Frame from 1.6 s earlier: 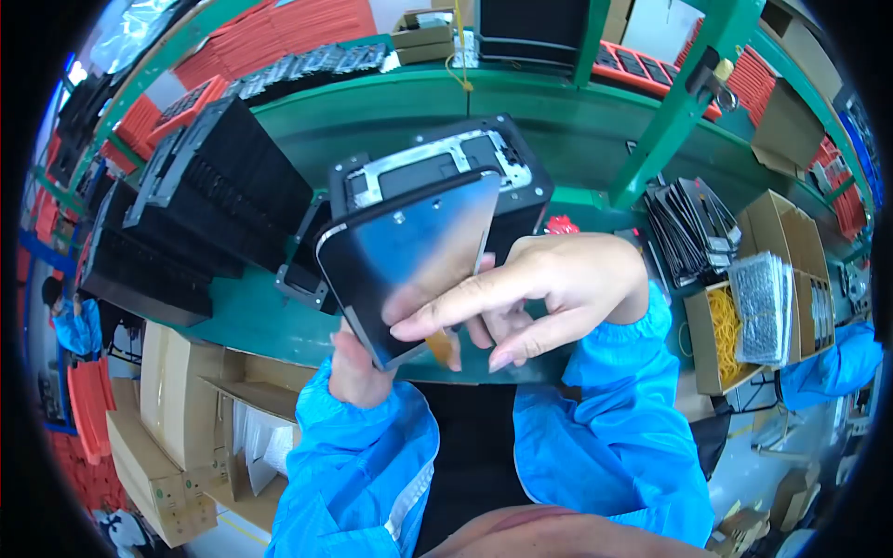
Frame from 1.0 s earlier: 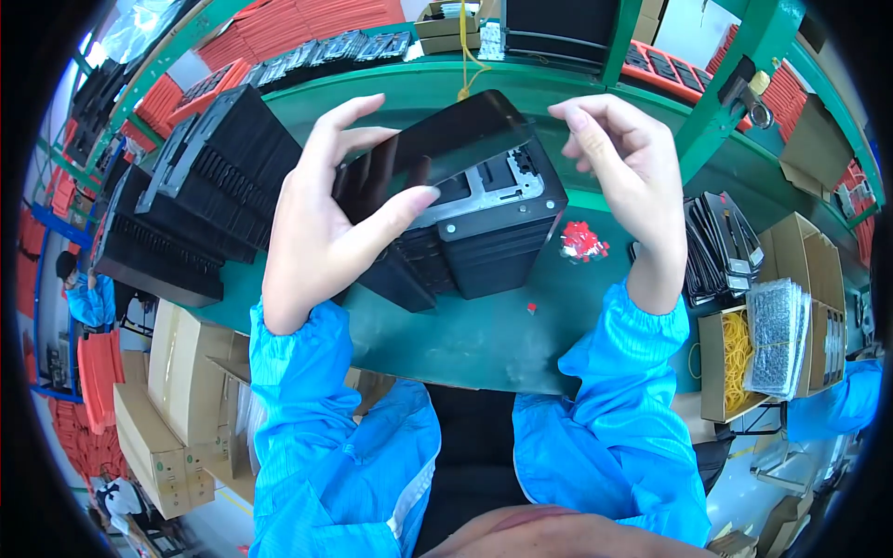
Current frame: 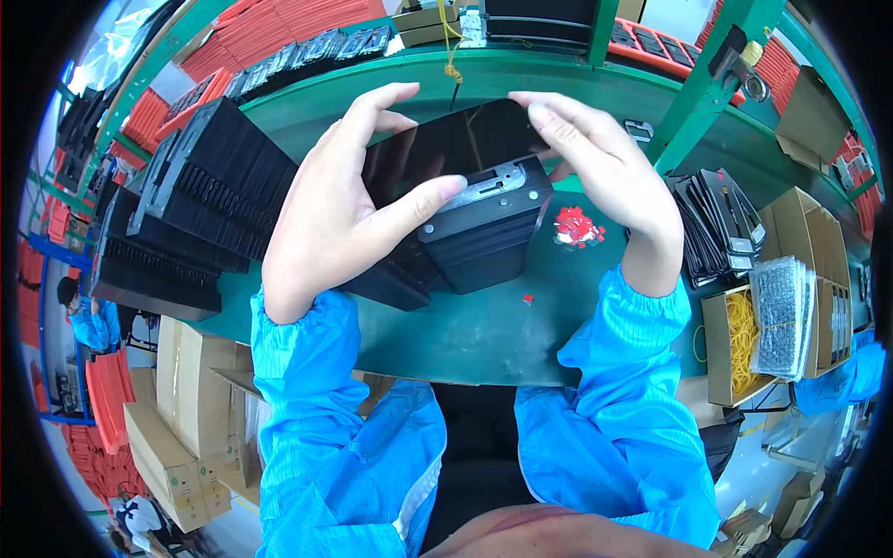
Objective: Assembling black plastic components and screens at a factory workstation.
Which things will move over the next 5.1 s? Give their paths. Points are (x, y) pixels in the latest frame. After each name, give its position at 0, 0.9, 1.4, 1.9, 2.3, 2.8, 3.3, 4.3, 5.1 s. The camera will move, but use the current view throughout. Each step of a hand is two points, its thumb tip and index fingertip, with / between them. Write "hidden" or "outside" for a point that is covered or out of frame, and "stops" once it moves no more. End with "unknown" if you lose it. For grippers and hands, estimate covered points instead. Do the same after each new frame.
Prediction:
black phone screen: (453, 151) (438, 175) (432, 189) (439, 191) (437, 195) (441, 188) (441, 191) (317, 241) hidden
black plastic tray: (467, 199) (467, 199) (420, 198) (410, 206) (415, 210) (416, 208) (415, 209) (311, 251) (307, 248)
silver metal phone frame: (638, 131) (638, 131) (638, 131) (638, 131) (638, 131) (638, 131) (638, 131) (638, 131) (576, 147)
thin tool on yellow elastic cord: (455, 77) (455, 77) (455, 77) (455, 77) (455, 77) (495, 101) (379, 331) (525, 94) (384, 87)
left hand: (444, 190)/(411, 88) (406, 202)/(379, 107) (337, 232)/(344, 171) (314, 243)/(341, 187) (316, 248)/(343, 198) (317, 249)/(349, 211) (327, 283)/(346, 212) (321, 289)/(292, 255) (376, 272)/(296, 147)
right hand: (538, 108)/(515, 98) (503, 150)/(507, 107) (492, 87)/(479, 75) (489, 93)/(473, 67) (486, 95)/(471, 74) (518, 93)/(489, 85) (382, 365)/(384, 363) (564, 76)/(550, 65) (582, 133)/(582, 126)

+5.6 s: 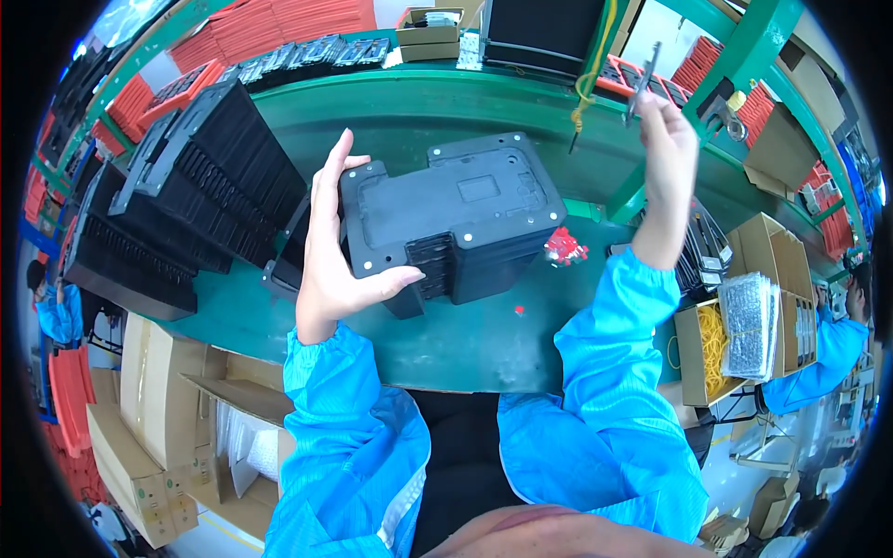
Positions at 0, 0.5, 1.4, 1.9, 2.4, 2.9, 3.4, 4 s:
black phone screen: hidden hidden (634, 261) (529, 309) (512, 370) (495, 334) (442, 306) (492, 168)
silver metal phone frame: (643, 84) (440, 203) (462, 185) stops
left hand: (421, 276)/(347, 136) (414, 294)/(299, 152) (401, 309)/(380, 274) (527, 404)/(495, 296) (531, 374)/(511, 304) (475, 379)/(516, 319) (389, 372)/(443, 270) (483, 209)/(443, 98)
right hand: (642, 96)/(631, 97) (474, 198)/(499, 201) (632, 280)/(636, 275) (578, 352)/(576, 323) (539, 365)/(535, 349) (573, 234)/(580, 232) (511, 389)/(461, 368) (613, 147)/(600, 144)

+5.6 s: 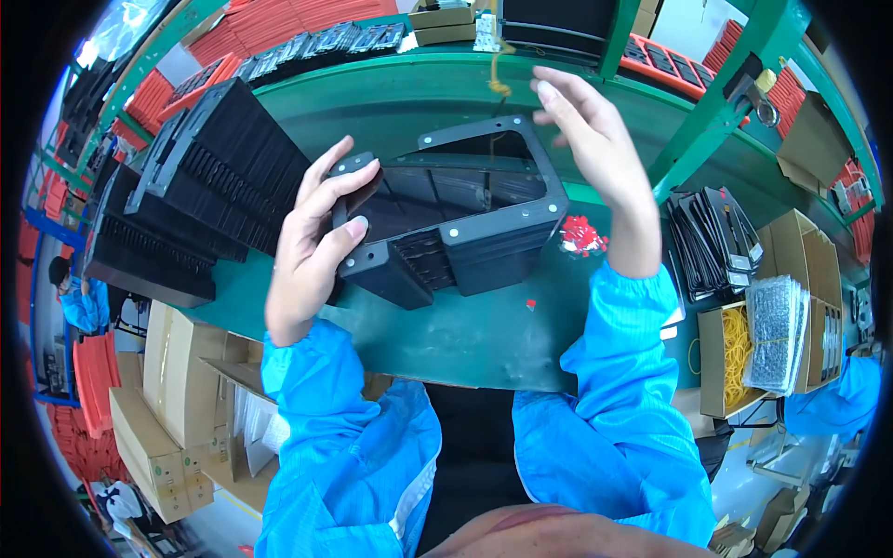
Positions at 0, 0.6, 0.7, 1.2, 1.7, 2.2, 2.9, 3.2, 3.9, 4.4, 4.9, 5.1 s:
black phone screen: (444, 187) (438, 202) (429, 197) (440, 195) (436, 167) (318, 223) (334, 253) stops
black plastic tray: (446, 197) (435, 212) (427, 211) (443, 205) (436, 181) (309, 236) (330, 256) stops
thin tool on yellow elastic cord: (501, 91) (502, 234) (442, 260) (435, 286) (503, 244) (636, 177) (638, 129) (611, 140) (545, 170) stops
bundle of bubble-wrapped parts: hidden hidden hidden hidden hidden hidden hidden hidden (309, 513) (348, 500) (325, 486) (294, 518)
open cardboard box: (248, 425) (248, 425) (248, 425) (248, 425) (248, 425) (248, 425) (248, 425) (275, 456) (299, 485) (309, 471) stops
left hand: (366, 229)/(383, 176) (340, 250)/(372, 207) (339, 253)/(369, 209) (386, 285)/(375, 203) (388, 224)/(376, 158) (320, 259)/(292, 238) (316, 322)/(274, 287) (236, 430)/(228, 428) (352, 516)/(361, 523) (343, 490)/(321, 505) (331, 497)/(305, 490) (298, 521)/(285, 509)
right hand: (533, 102)/(531, 82) (496, 217)/(481, 201) (415, 254)/(433, 244) (448, 327)/(425, 323) (484, 245)/(506, 252) (614, 156)/(640, 158) (646, 145)/(644, 108) (657, 203)/(660, 140) (605, 255)/(595, 191) (591, 282)/(577, 226) (619, 295)/(608, 256) (652, 290)/(639, 250)

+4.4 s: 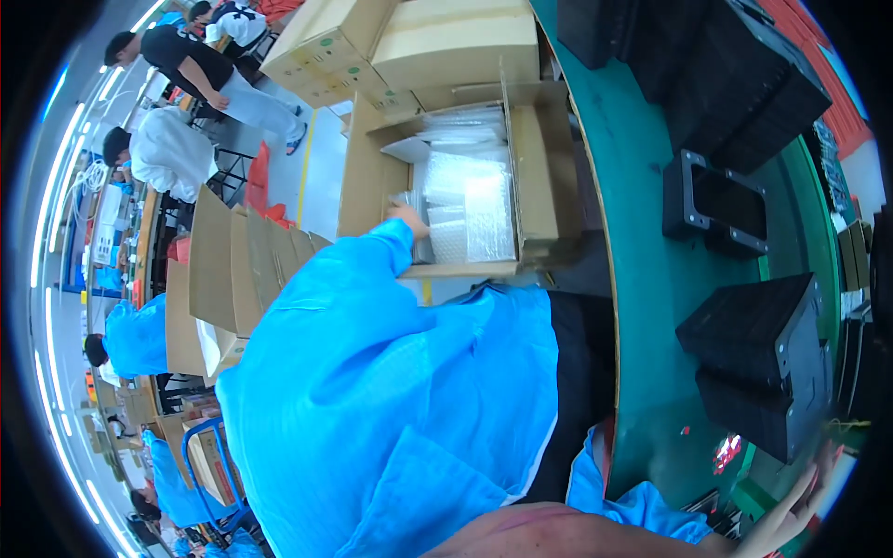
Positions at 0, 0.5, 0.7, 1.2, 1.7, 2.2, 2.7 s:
stack of black plastic trays: (758, 363) (758, 363) (758, 363) (758, 363) (810, 329) (830, 334) (835, 329)
bundle of bubble-wrapped parts: (413, 230) (421, 201) (384, 179) (600, 169) (742, 347) (764, 317) (723, 300)
left hand: (426, 222)/(396, 201) (414, 212)/(408, 180) (392, 187)/(393, 167) (598, 134)/(660, 145) (737, 363)/(770, 313) (766, 308)/(772, 301) (728, 248)/(740, 284)
right hand: (818, 463)/(835, 443) (809, 481)/(822, 466) (808, 497)/(822, 481) (804, 424)/(856, 406) (797, 391)/(843, 368) (824, 377)/(861, 384) (762, 342)/(777, 330)

